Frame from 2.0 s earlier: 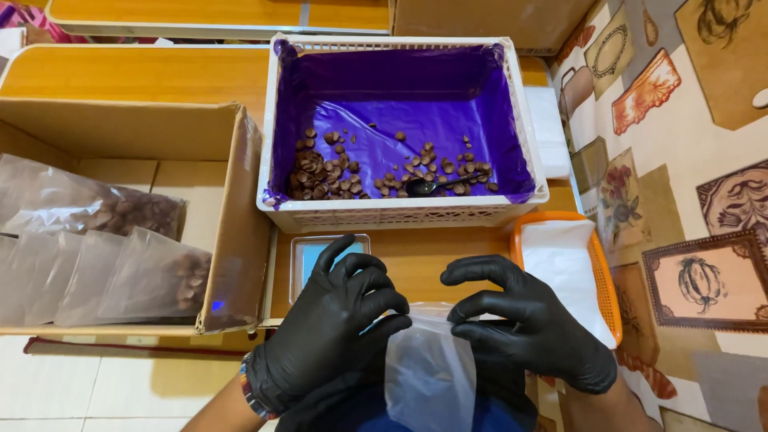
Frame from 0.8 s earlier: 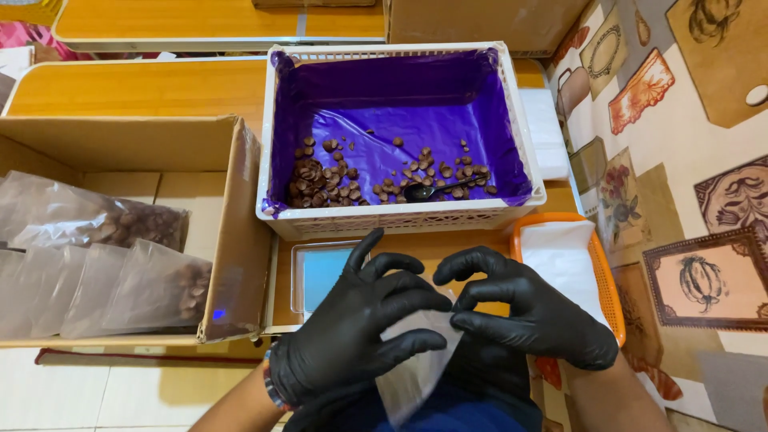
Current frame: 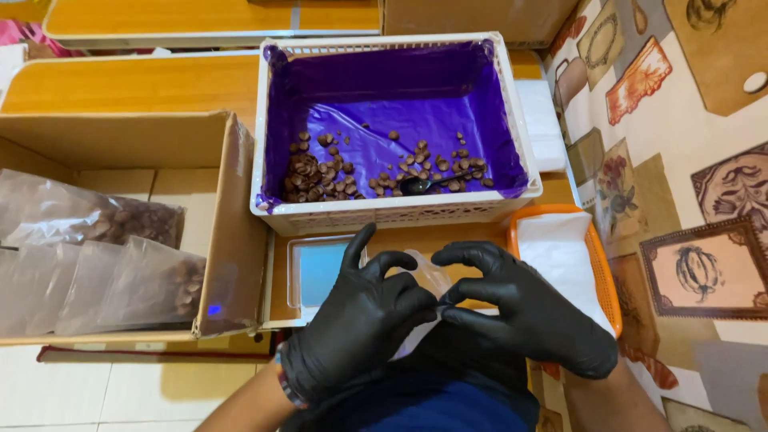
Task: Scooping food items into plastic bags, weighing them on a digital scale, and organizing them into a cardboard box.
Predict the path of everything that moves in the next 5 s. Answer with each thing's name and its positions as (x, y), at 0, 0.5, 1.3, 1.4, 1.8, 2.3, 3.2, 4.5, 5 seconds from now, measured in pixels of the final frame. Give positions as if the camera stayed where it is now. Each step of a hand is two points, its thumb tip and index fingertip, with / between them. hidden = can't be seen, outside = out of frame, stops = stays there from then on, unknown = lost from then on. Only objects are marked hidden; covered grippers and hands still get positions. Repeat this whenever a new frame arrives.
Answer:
empty clear plastic bag: (422, 306) (413, 346) (420, 354) (414, 351) (408, 335) (407, 335) (432, 316) (409, 282) (423, 297)
left hand: (434, 306)/(429, 309) (420, 333)/(421, 324) (411, 312)/(411, 312) (414, 315)/(418, 313) (412, 316)/(418, 306) (411, 305)/(409, 304) (413, 310)/(405, 302) (403, 293)/(395, 259) (402, 291)/(394, 283)
right hand: (446, 320)/(442, 308) (462, 347)/(448, 318) (457, 325)/(461, 305) (462, 337)/(464, 311) (446, 320)/(451, 311) (433, 315)/(431, 289) (465, 269)/(485, 248) (448, 289)/(453, 288) (451, 298)/(457, 273)

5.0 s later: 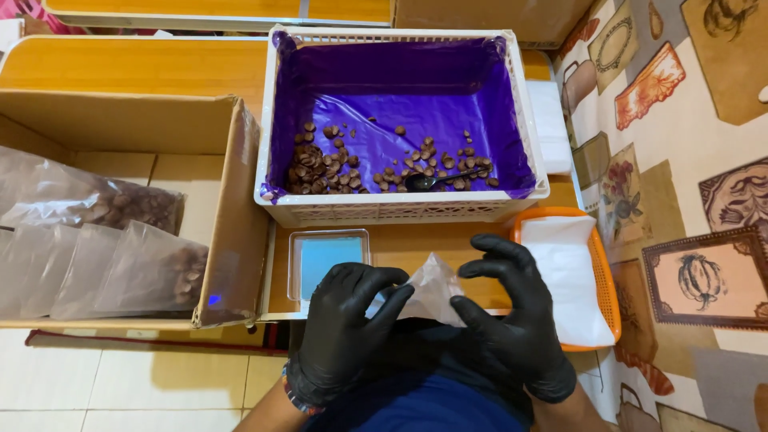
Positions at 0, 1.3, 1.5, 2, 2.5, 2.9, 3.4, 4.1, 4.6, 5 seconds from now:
empty clear plastic bag: (430, 294) (435, 356) (445, 352) (427, 348) (428, 331) (429, 331) (434, 330) (426, 327) (419, 296) (424, 282)
left hand: (409, 288)/(401, 280) (430, 317)/(438, 307) (421, 315)/(437, 305) (429, 317)/(432, 301) (423, 285)/(432, 284) (396, 297)/(416, 278) (439, 303)/(443, 300) (419, 308)/(418, 312) (414, 325)/(424, 327) (409, 328)/(436, 327)
right hand: (457, 296)/(465, 271) (468, 309)/(459, 310) (484, 308)/(481, 311) (467, 308)/(460, 306) (467, 304)/(462, 305) (474, 297)/(470, 298) (463, 309)/(459, 303) (462, 322)/(457, 311) (464, 342)/(454, 282) (458, 274)/(452, 254)

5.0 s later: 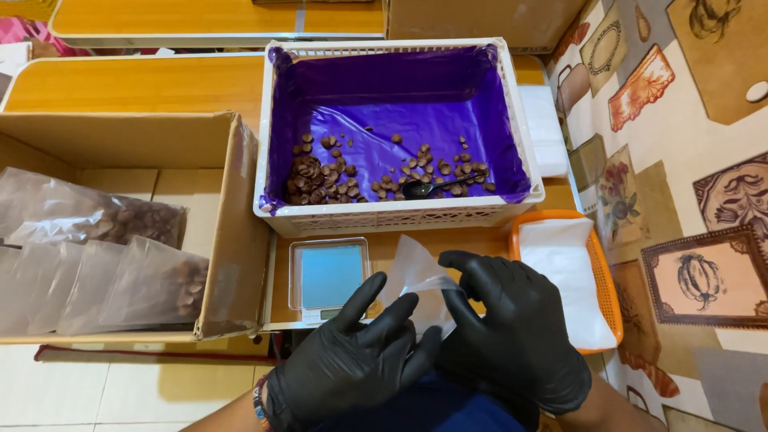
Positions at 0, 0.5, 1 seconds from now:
left hand: (403, 334)/(431, 332) (408, 355)/(419, 344) (407, 326)/(391, 269)
right hand: (451, 279)/(445, 260) (452, 299)/(444, 282) (458, 286)/(459, 258)

